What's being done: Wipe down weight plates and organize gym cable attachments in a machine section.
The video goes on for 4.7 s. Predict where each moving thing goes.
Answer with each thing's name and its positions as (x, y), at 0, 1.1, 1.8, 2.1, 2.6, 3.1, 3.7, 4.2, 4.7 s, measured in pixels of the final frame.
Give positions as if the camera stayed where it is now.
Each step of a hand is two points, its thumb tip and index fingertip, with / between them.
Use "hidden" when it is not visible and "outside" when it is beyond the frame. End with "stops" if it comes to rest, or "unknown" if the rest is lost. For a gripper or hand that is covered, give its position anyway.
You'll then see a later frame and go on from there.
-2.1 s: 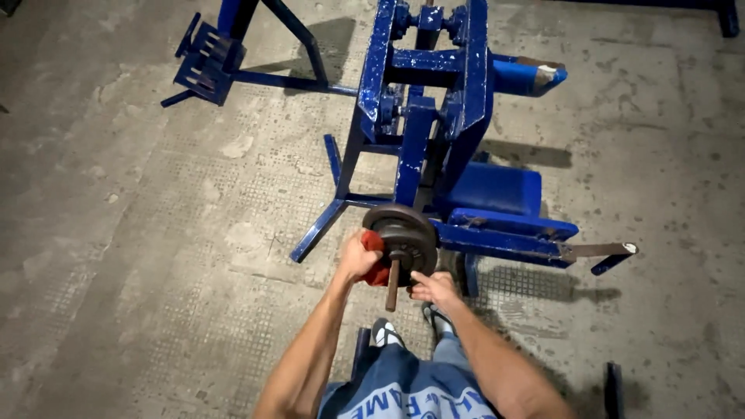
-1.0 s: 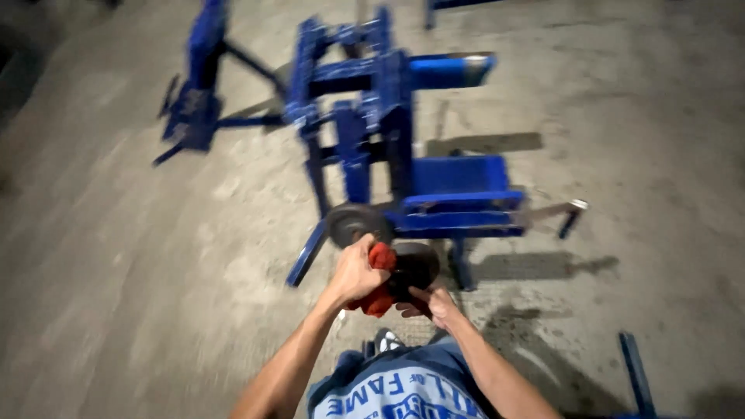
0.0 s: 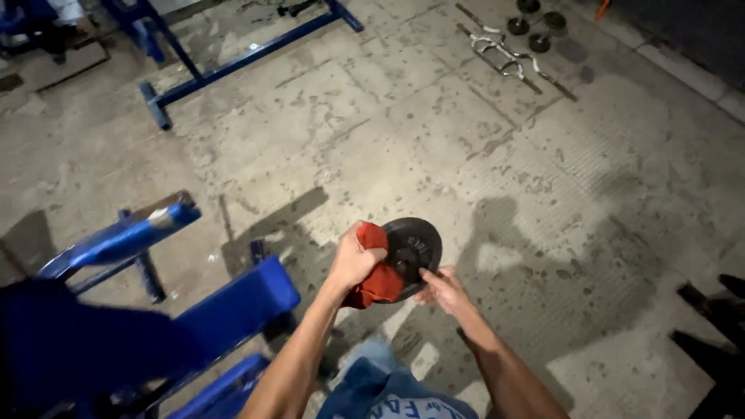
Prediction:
red cloth: (375, 270) (364, 18) outside outside outside outside outside outside outside
dark round weight plate: (403, 260) (379, 26) outside outside outside outside outside outside outside
left hand: (382, 252)/(374, 242) (367, 1)/outside outside outside outside outside outside outside outside
right hand: (423, 272)/(418, 281) (396, 40)/(398, 50) outside outside outside outside outside outside outside

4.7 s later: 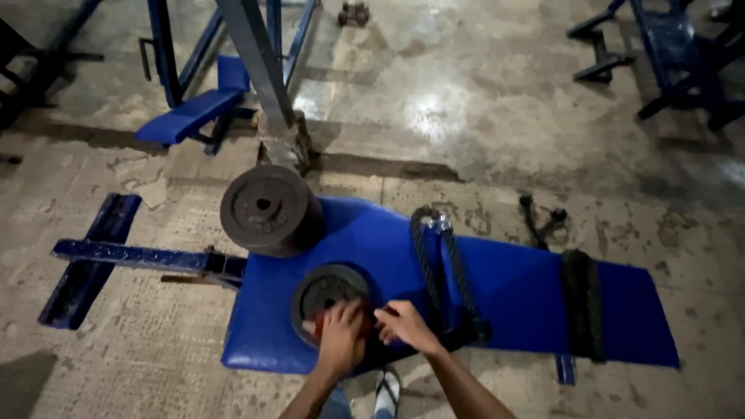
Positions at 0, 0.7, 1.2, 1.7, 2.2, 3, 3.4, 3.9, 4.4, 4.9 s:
red cloth: (338, 321) (322, 333) (337, 326) (339, 286) (314, 285) (291, 307) (296, 290) (349, 279) (351, 317) (345, 302)
dark round weight plate: (331, 304) (331, 302) (333, 305) (332, 303) (332, 304) (337, 302) (338, 301) (351, 290) (357, 303) (360, 303)
left hand: (357, 330)/(360, 311) (334, 355)/(341, 333) (361, 339)/(367, 313) (371, 288)/(374, 279) (323, 307)/(319, 277) (311, 301)/(305, 292) (310, 296)/(313, 291) (345, 282)/(354, 266) (346, 331)/(358, 309) (339, 323)/(341, 288)
right hand: (378, 311)/(379, 319) (382, 304)/(381, 316) (389, 297)/(385, 308) (390, 297)/(385, 308) (387, 301)/(384, 313) (372, 311)/(380, 317) (369, 311)/(373, 316) (401, 275)/(392, 283) (385, 296)/(380, 298) (402, 288)/(399, 293)

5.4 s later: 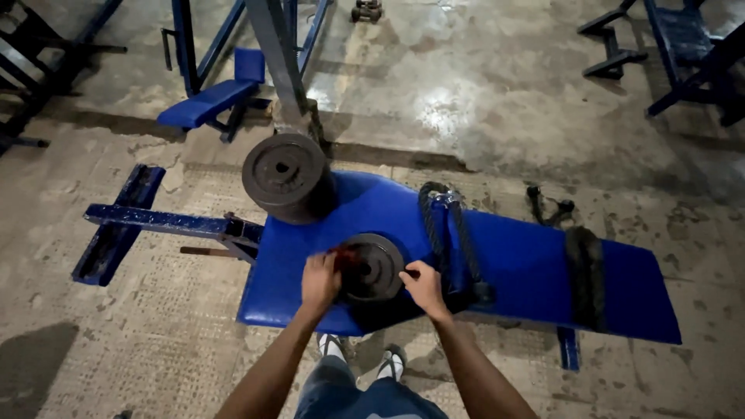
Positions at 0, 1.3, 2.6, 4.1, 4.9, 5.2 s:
red cloth: (343, 258) (390, 254) (376, 278) (348, 254) (254, 152) (264, 151)
dark round weight plate: (369, 268) (366, 265) (367, 269) (367, 266) (277, 174) (281, 170)
left hand: (341, 276)/(340, 257) (389, 259)/(389, 249) (396, 286)/(401, 267) (356, 257)/(346, 242) (252, 164)/(247, 165) (262, 164)/(253, 166)
right hand: (399, 274)/(405, 271) (411, 269)/(414, 270) (415, 269)/(415, 280) (399, 264)/(397, 269) (307, 168)/(327, 188) (310, 165)/(329, 186)

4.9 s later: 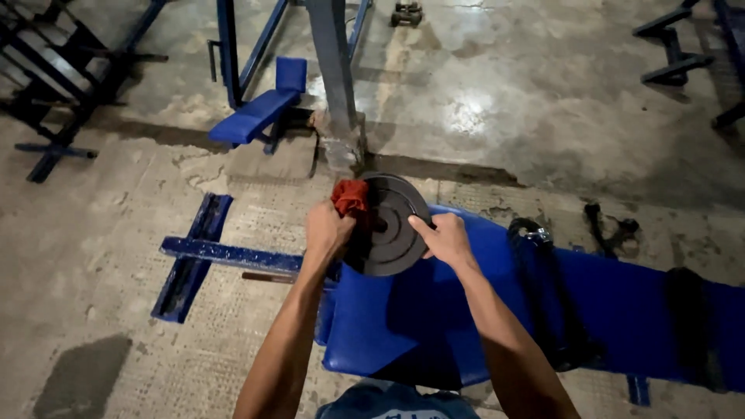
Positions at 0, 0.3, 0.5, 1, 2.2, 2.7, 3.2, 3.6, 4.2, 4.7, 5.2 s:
red cloth: (350, 198) (358, 195) (358, 195) (355, 190) (360, 394) outside outside hidden hidden hidden hidden
left hand: (350, 212)/(341, 211) (356, 209)/(345, 210) (355, 210)/(344, 210) (354, 203)/(343, 202) (364, 410)/(339, 400) outside outside unknown
right hand: (412, 219)/(428, 238) (413, 214)/(431, 236) (412, 212)/(431, 234) (407, 209)/(429, 231) (408, 343)/(403, 337) outside outside outside unknown

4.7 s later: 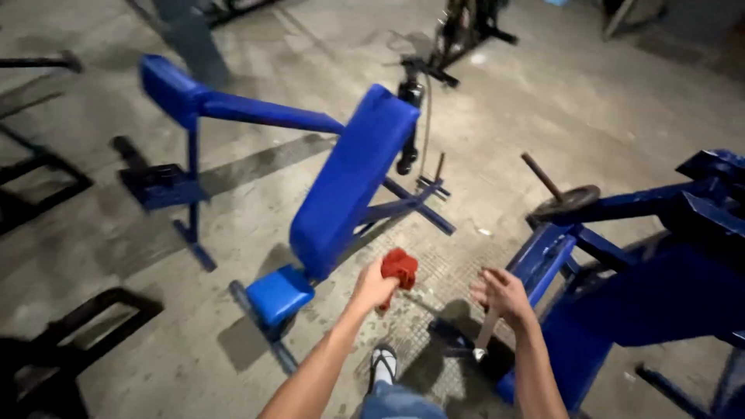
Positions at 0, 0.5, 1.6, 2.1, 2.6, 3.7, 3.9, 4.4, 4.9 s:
red cloth: (398, 270) (435, 184) (578, 201) (595, 197) (590, 200) (577, 198) (570, 176) (550, 151) (537, 137)
dark round weight plate: (565, 204) (565, 204) (568, 208) (569, 203) (569, 204) (553, 213) (545, 193) (529, 178) (520, 162)
left hand: (395, 279)/(391, 264) (433, 189)/(431, 178) (568, 201)/(579, 200) (578, 196)/(603, 199) (583, 195)/(602, 199) (573, 194)/(595, 198) (568, 175)/(584, 182) (545, 148)/(563, 154) (536, 137)/(548, 140)
right hand: (487, 279)/(481, 272) (522, 202)/(520, 202) (561, 226)/(575, 228) (551, 216)/(562, 229) (551, 212)/(563, 228) (531, 221)/(524, 227) (524, 206)/(514, 210) (508, 192)/(506, 197) (500, 176)/(504, 179)

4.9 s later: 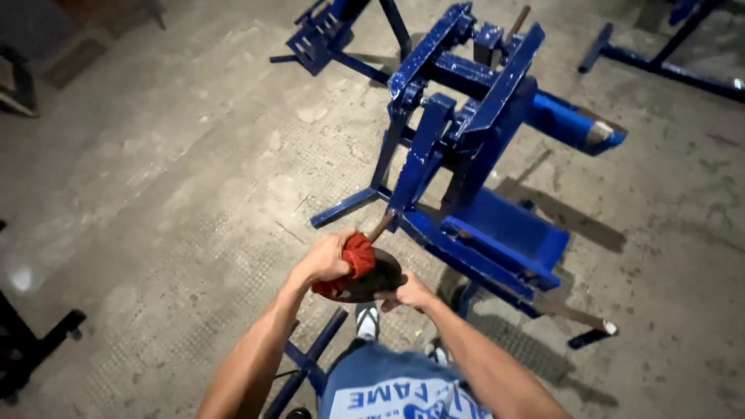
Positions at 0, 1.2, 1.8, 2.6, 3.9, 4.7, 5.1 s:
red cloth: (354, 260) (676, 329) outside outside outside outside outside
dark round weight plate: (365, 275) (685, 359) outside outside outside outside outside
left hand: (356, 261)/(357, 245) (693, 315)/(700, 314) outside outside outside outside outside
right hand: (377, 297)/(376, 290) (743, 387)/(715, 373) outside outside outside outside outside

